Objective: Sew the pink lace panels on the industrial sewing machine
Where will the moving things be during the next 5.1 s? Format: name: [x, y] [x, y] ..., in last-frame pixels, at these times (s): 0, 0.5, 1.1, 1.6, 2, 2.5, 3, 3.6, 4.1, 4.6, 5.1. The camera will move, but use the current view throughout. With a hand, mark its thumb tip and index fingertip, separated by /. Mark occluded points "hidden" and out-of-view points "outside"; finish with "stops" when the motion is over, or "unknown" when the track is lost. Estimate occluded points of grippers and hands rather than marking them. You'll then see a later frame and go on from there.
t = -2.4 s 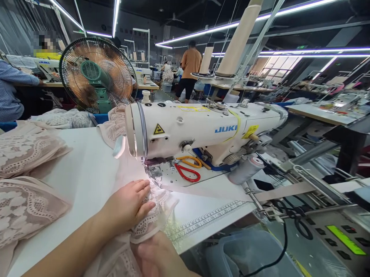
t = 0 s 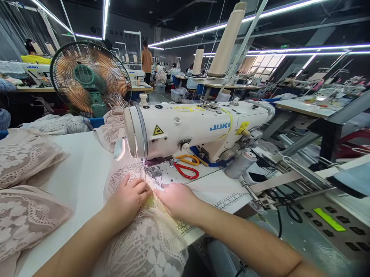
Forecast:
pink lace bra panel: [139, 219] [137, 211] [131, 212] [125, 206] [130, 205] [133, 202] [134, 200] [133, 188] [132, 181] [130, 174] [128, 167]
left hand: [142, 197]/[151, 195] [131, 185]/[147, 181] [132, 183]/[140, 185] [133, 178]/[129, 187] [133, 188]/[137, 188] [139, 182]/[141, 186] [140, 179]/[143, 182] [138, 208]/[131, 189] [130, 200]/[126, 177] [125, 183]/[121, 162] [122, 172]/[114, 156]
right hand: [167, 204]/[159, 196] [163, 200]/[151, 180] [169, 228]/[175, 224] [150, 221]/[150, 195] [155, 211]/[153, 214] [158, 206]/[154, 201] [158, 202]/[154, 196] [158, 193]/[151, 188] [161, 195]/[150, 187] [155, 194]/[151, 183] [155, 196]/[151, 184]

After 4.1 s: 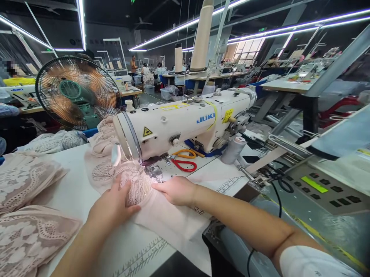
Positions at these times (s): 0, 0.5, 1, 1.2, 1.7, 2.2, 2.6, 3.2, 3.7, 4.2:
pink lace bra panel: [134, 185] [131, 178] [128, 172] [126, 168] [121, 168] [114, 163] [109, 160] [105, 160] [103, 160] [106, 157]
left hand: [135, 203]/[128, 182] [128, 188]/[121, 169] [124, 178]/[113, 164] [120, 172]/[111, 165] [156, 215]/[158, 206] [144, 204]/[151, 212] [146, 197]/[146, 202] [136, 191]/[146, 190] [130, 189]/[143, 179] [123, 173]/[118, 161]
right hand: [163, 193]/[152, 187] [157, 192]/[152, 183] [158, 194]/[153, 184] [156, 197]/[152, 184] [184, 214]/[179, 213] [173, 208]/[166, 203] [166, 204]/[158, 193] [154, 197]/[151, 182] [154, 196]/[151, 183] [158, 197]/[152, 186]

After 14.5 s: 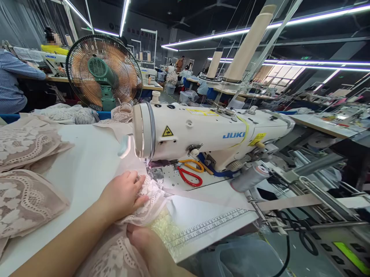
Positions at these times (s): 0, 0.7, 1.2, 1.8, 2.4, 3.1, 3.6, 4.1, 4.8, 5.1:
pink lace bra panel: [132, 225] [128, 230] [132, 222] [126, 214] [122, 203] [121, 203] [128, 202] [130, 198] [129, 196] [131, 193]
left hand: [145, 195]/[143, 178] [144, 216]/[151, 210] [135, 196]/[143, 198] [136, 185]/[147, 186] [133, 174]/[142, 175] [135, 177]/[130, 183] [136, 185]/[137, 188] [138, 178]/[142, 179] [132, 179]/[140, 176] [134, 178]/[140, 176]
right hand: [130, 232]/[112, 236] [172, 218]/[159, 212] [167, 202]/[156, 192] [165, 209]/[152, 183] unknown

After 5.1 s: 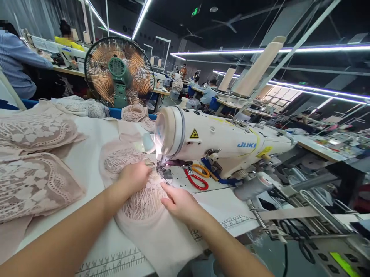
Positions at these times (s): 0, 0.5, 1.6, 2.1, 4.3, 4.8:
pink lace bra panel: [142, 189] [141, 191] [140, 193] [142, 188] [144, 182] [149, 178]
left hand: [145, 174]/[150, 173] [141, 177]/[145, 176] [153, 184]/[151, 183] [159, 204]/[158, 189] [149, 196]/[148, 170] [146, 188]/[149, 164]
right hand: [164, 199]/[161, 183] [163, 200]/[160, 186] [167, 197]/[161, 187] [176, 201]/[164, 190] [187, 175]/[183, 175] [175, 205]/[163, 188]

